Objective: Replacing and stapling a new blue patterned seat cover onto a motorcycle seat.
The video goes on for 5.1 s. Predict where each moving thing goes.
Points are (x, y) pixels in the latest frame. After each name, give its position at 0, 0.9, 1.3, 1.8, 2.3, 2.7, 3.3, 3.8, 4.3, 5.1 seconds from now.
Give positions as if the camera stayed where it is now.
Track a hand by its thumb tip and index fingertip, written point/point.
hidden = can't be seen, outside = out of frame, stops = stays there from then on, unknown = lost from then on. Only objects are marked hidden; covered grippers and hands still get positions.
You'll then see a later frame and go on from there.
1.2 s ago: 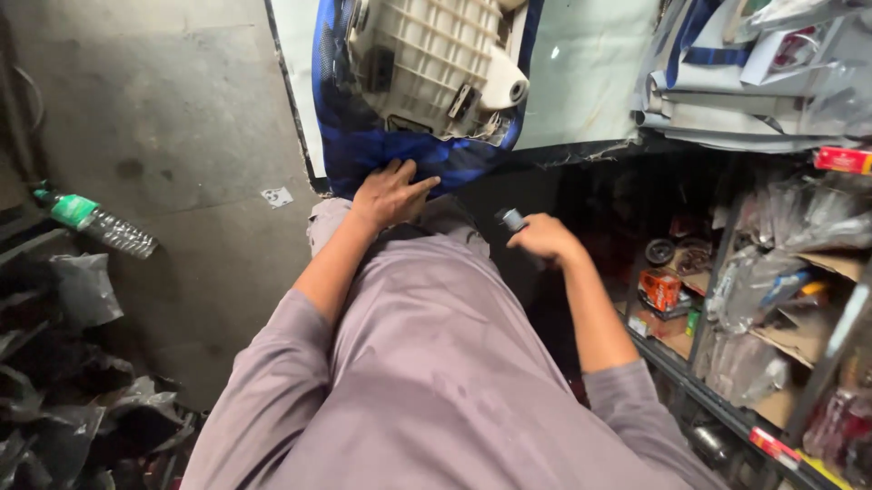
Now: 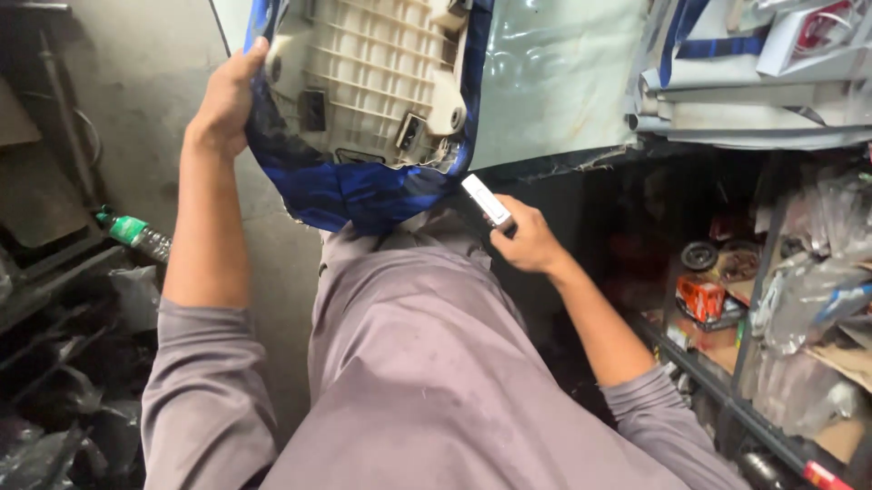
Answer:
motorcycle seat with blue camouflage cover: (368, 88) (329, 86) (368, 80) (404, 49) outside outside hidden outside outside outside
metal staple gun: (489, 204) (432, 214) (516, 117) (521, 87) (526, 53) (530, 21) stops
left hand: (261, 44)/(282, 54) (227, 51)/(243, 58) (251, 121)/(298, 117) (262, 97)/(322, 106) unknown
right hand: (495, 230)/(487, 197) (428, 243)/(436, 225) (490, 133)/(508, 124) (566, 95)/(553, 71) outside outside unknown

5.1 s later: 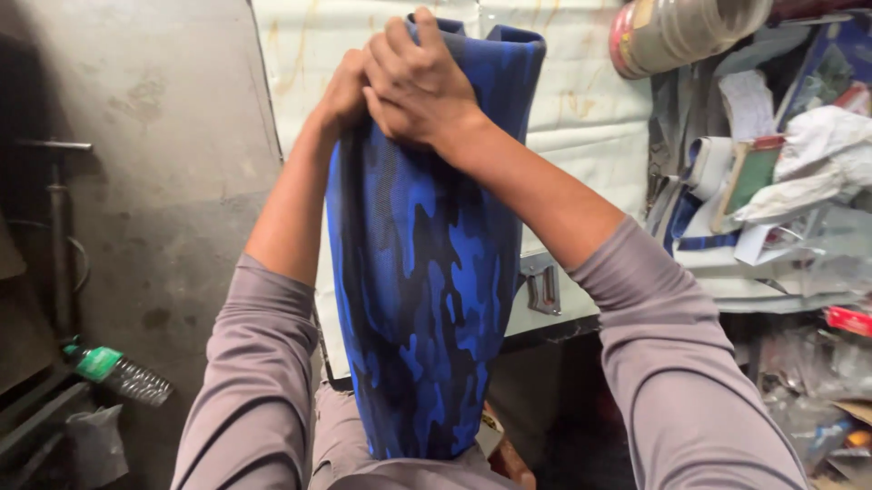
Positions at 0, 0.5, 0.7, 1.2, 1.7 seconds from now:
motorcycle seat with blue camouflage cover: (426, 245) (436, 247) (443, 250) (440, 300) (491, 300)
left hand: (377, 51)/(391, 67) (387, 144)/(350, 93) (410, 122)/(376, 79) (424, 122)/(414, 108) (629, 129)/(544, 138)
right hand: (364, 94)/(374, 45) (352, 72)/(375, 72) (359, 47)/(367, 55) (411, 167)/(423, 139) (558, 307)/(521, 286)

